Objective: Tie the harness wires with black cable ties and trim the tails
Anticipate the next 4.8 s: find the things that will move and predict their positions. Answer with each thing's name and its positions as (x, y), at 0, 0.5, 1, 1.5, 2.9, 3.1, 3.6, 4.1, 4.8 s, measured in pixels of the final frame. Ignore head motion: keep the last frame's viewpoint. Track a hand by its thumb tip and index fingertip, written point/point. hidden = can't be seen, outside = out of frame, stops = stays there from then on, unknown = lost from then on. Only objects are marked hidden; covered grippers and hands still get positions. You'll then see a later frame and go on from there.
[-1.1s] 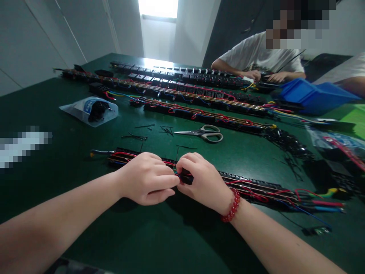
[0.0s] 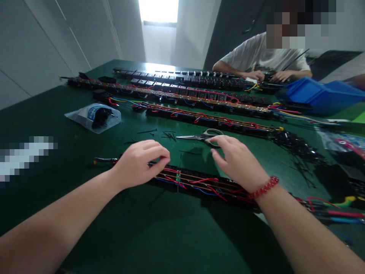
scissors with black and grey handles: (202, 138) (207, 142) (209, 143) (211, 143) (183, 153) (182, 157) (178, 167) (175, 171) (173, 172)
left hand: (167, 159)/(167, 162) (157, 146)/(154, 150) (154, 157)/(153, 156) (146, 160)/(145, 159) (147, 155)/(147, 153) (148, 151)/(146, 152) (147, 150)/(145, 151) stops
right hand: (212, 150)/(207, 143) (216, 148)/(211, 141) (218, 152)/(217, 151) (210, 156)/(219, 147) (186, 164)/(190, 164) (191, 168)/(191, 166) (189, 177)/(193, 178) (182, 180)/(191, 182) (181, 183)/(189, 182)

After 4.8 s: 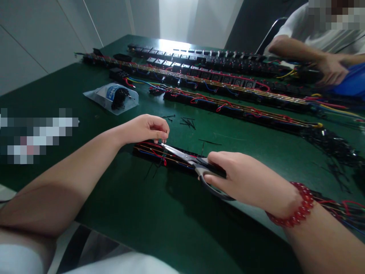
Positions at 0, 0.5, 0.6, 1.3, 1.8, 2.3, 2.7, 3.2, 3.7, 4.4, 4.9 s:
scissors with black and grey handles: (195, 161) (196, 162) (196, 162) (195, 162) (195, 163) (195, 162) (195, 161) (194, 161) (195, 161) (197, 188) (193, 179)
left hand: (167, 137)/(165, 137) (169, 135)/(165, 135) (169, 135)/(166, 135) (166, 150)/(167, 146) (166, 149)/(164, 149) (166, 148)/(163, 148) (166, 148)/(163, 149) (166, 148)/(164, 148) (167, 147)/(165, 148) (166, 128)/(161, 131) (165, 128)/(160, 131)
right hand: (203, 173)/(211, 173) (202, 172)/(212, 175) (202, 172)/(212, 175) (196, 173)/(212, 173) (194, 174)/(212, 172) (196, 172)/(212, 173) (200, 170)/(210, 172) (197, 169)/(210, 170) (199, 169)/(211, 169) (194, 205)/(210, 205) (184, 195)/(202, 199)

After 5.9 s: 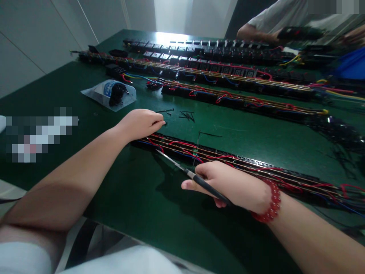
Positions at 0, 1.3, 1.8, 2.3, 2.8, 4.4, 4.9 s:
scissors with black and grey handles: (189, 173) (245, 159) (247, 158) (244, 157) (243, 156) hidden (258, 179)
right hand: (177, 183)/(195, 187) (240, 170)/(255, 172) (249, 166)/(258, 158) (244, 169)/(251, 167) (240, 164)/(252, 168) unknown

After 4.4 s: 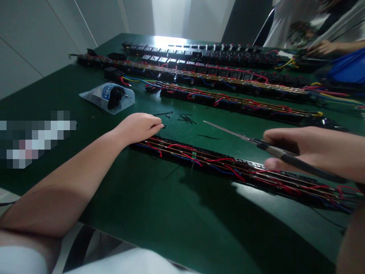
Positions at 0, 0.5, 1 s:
scissors with black and grey handles: hidden (255, 182) (241, 174)

